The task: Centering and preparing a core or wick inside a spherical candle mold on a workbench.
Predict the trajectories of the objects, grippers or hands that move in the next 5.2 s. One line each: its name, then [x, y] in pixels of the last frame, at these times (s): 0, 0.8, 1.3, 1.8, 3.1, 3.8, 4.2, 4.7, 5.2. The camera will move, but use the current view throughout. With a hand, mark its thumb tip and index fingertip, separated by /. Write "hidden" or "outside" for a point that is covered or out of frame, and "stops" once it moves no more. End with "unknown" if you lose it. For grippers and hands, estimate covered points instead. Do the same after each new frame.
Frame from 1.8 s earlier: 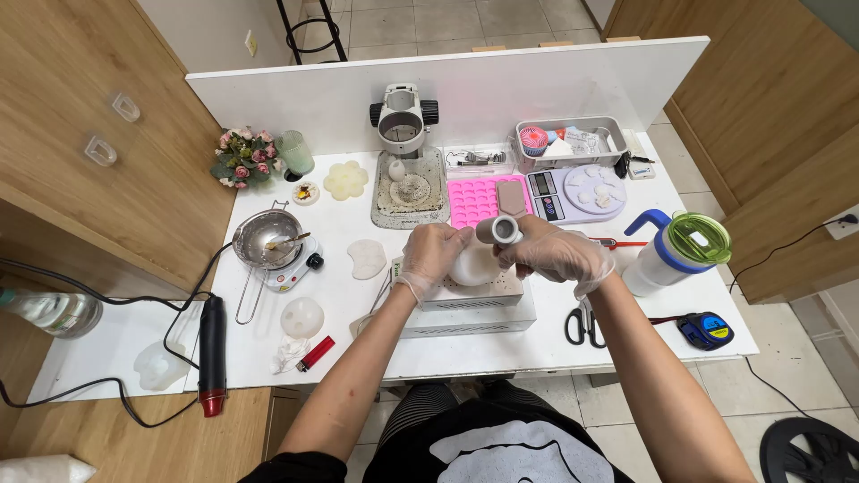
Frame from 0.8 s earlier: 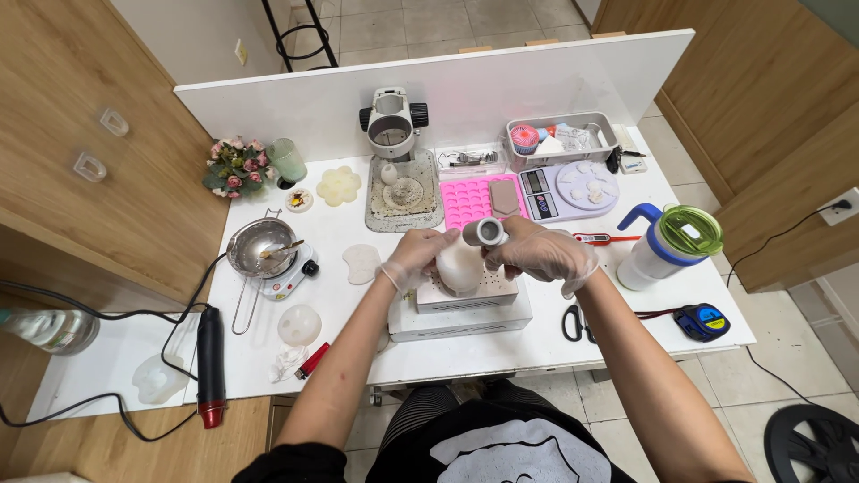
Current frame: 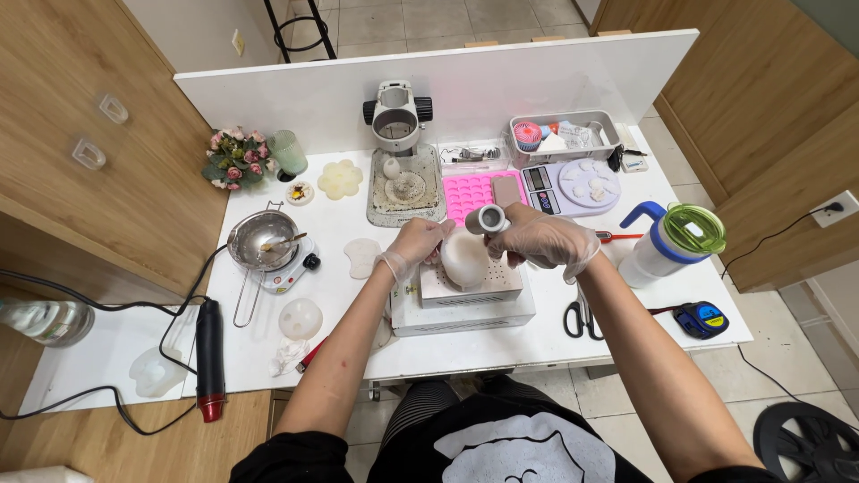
gray handheld mini air blower: [487, 220] [503, 227] [489, 235] [496, 231] [497, 230] [500, 228] [500, 227] [511, 225] [512, 234]
left hand: [454, 222]/[446, 250] [463, 235]/[461, 244] [444, 239]/[452, 239] [437, 242]/[439, 242] [463, 236]/[455, 240] [462, 235]/[453, 238] [460, 231]/[451, 233] [446, 236]/[439, 248] [478, 241]/[466, 217]
right hand: [491, 253]/[491, 249] [504, 260]/[504, 252] [492, 265]/[489, 254] [497, 261]/[482, 244] [499, 262]/[493, 252] [501, 260]/[486, 243] [503, 260]/[489, 243] [510, 259]/[509, 252] [514, 269]/[514, 262]

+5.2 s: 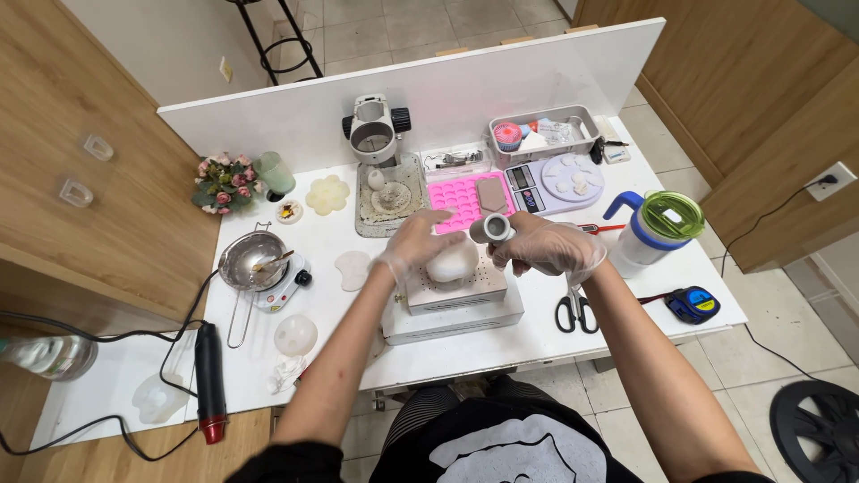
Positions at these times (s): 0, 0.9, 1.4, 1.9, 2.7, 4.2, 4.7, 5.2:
gray handheld mini air blower: [491, 229] [478, 223] [478, 226] [483, 227] [466, 230] [477, 227] [484, 228] [485, 224]
left hand: [463, 238]/[451, 216] [439, 226]/[428, 244] [436, 236]/[423, 260] [454, 223]/[441, 244] [432, 230]/[430, 253] [445, 223]/[428, 245] [452, 233]/[445, 250] [435, 237]/[435, 261]
right hand: [495, 264]/[497, 257] [480, 254]/[480, 249] [482, 255]/[483, 254] [487, 258]/[489, 254] [470, 261]/[468, 254] [477, 259]/[477, 255] [486, 260]/[484, 256] [486, 258]/[483, 249]

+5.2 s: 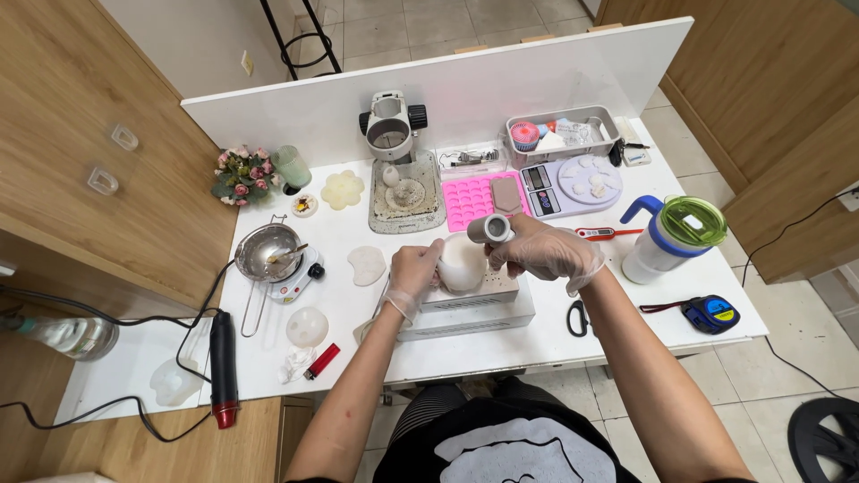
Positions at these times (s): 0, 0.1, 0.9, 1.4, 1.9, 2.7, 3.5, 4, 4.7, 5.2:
white spherical silicone candle mold: [462, 263] [462, 265] [457, 269] [460, 268] [456, 270] [459, 273] [458, 261] [471, 259] [447, 266] [438, 266]
gray handheld mini air blower: [490, 229] [489, 232] [481, 247] [486, 244] [490, 246] [476, 244] [507, 229] [565, 245] [518, 264] [498, 288]
left hand: [441, 241]/[441, 265] [444, 243]/[439, 270] [456, 231]/[458, 233] [456, 232]/[456, 238] [445, 238]/[451, 244] [441, 267]/[442, 245] [449, 259]/[438, 227] [499, 283]/[445, 230] [425, 257]/[435, 248] [411, 264]/[432, 247]
right hand: [490, 263]/[488, 253] [490, 265]/[477, 248] [487, 281]/[488, 277] [490, 275]/[490, 271] [492, 279]/[492, 272] [480, 275]/[478, 270] [507, 262]/[501, 255] [561, 275]/[547, 254] [512, 297]/[504, 285] [497, 323]/[488, 309]

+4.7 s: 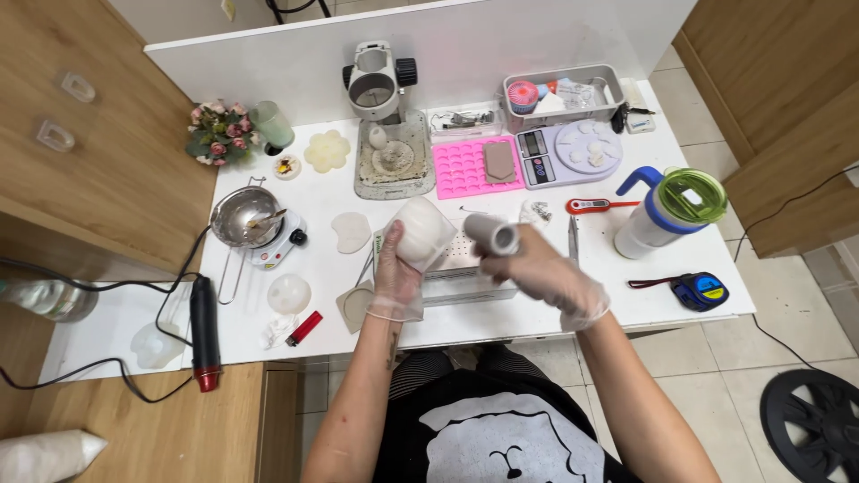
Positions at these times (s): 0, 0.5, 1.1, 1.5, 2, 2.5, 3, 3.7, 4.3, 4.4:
white spherical silicone candle mold: [421, 233] [412, 233] [427, 236] [430, 226] [443, 228] [439, 219] [445, 221] [446, 231] stops
gray handheld mini air blower: [493, 235] [469, 260] [471, 267] [497, 250] [510, 244] [504, 254] [505, 258] [511, 247] [515, 246] [519, 239]
left hand: [398, 224]/[411, 214] [382, 231]/[407, 212] [452, 257]/[395, 200] [463, 237]/[389, 208] [458, 264]/[414, 185] [466, 236]/[403, 187] [479, 247]/[410, 188] [476, 258]/[415, 188] [456, 272]/[423, 187] [459, 269]/[416, 195]
right hand: [484, 269]/[478, 256] [466, 296]/[459, 280] [469, 301]/[462, 288] [485, 283]/[483, 272] [497, 275]/[495, 262] [491, 285]/[487, 273] [496, 288]/[491, 278] [503, 280]/[494, 268] [502, 276]/[499, 267] [508, 271]/[503, 260]

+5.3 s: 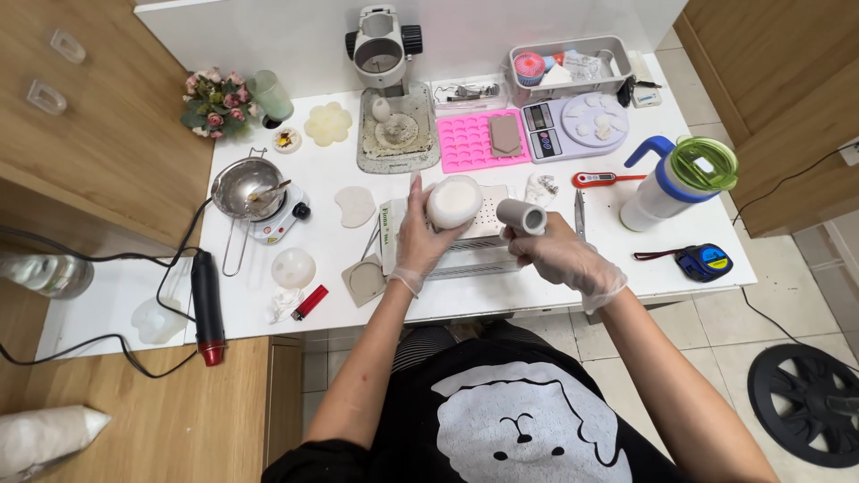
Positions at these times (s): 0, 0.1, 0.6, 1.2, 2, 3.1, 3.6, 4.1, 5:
white spherical silicone candle mold: [454, 203] [454, 203] [446, 186] [452, 188] [444, 198] stops
gray handheld mini air blower: [522, 217] [516, 229] [517, 232] [536, 205] [508, 218] [487, 210] [469, 215] [491, 195] [510, 192]
left hand: [470, 225]/[415, 174] [477, 228]/[414, 165] [434, 177]/[442, 152] [435, 175]/[447, 164] [465, 218]/[434, 173] [410, 186]/[434, 179] stops
right hand: [512, 247]/[506, 241] [506, 264]/[500, 252] [503, 270]/[496, 251] [515, 249]/[509, 232] [498, 251]/[490, 234] [494, 249]/[480, 232] [476, 253]/[463, 233] [493, 233]/[485, 207] [504, 227]/[506, 208]

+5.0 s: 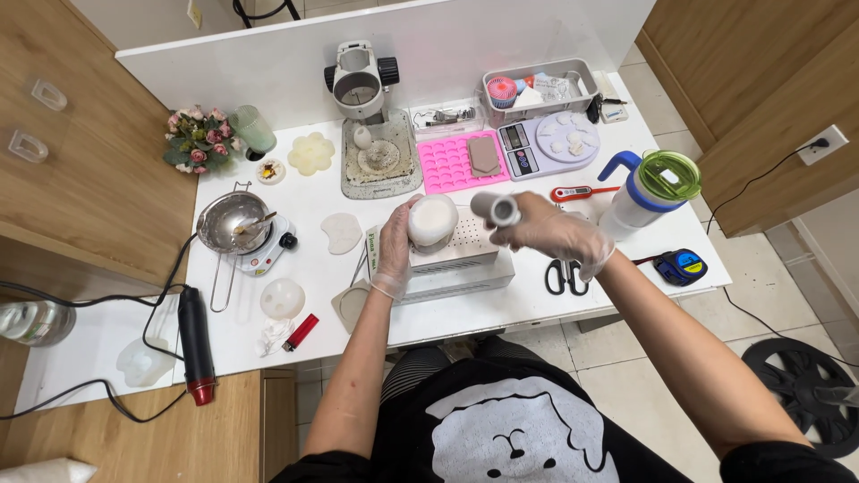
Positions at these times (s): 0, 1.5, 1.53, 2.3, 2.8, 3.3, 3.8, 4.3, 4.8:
gray handheld mini air blower: [495, 209] [498, 228] [495, 233] [503, 230] [486, 249] [494, 235] [460, 207] [429, 187] [445, 229]
left hand: [400, 208]/[420, 200] [465, 218]/[386, 197] [463, 218]/[386, 195] [469, 242]/[409, 186] [424, 201]/[414, 186] [398, 189]/[421, 180] [393, 189]/[420, 186] [395, 202]/[421, 196] [401, 202]/[429, 196]
right hand: [492, 243]/[493, 225] [491, 259]/[486, 248] [491, 262]/[485, 251] [491, 260]/[489, 254] [483, 283]/[475, 268] [487, 267]/[479, 256] [466, 236]/[461, 225] [442, 214]/[449, 214] [460, 259]/[457, 255]

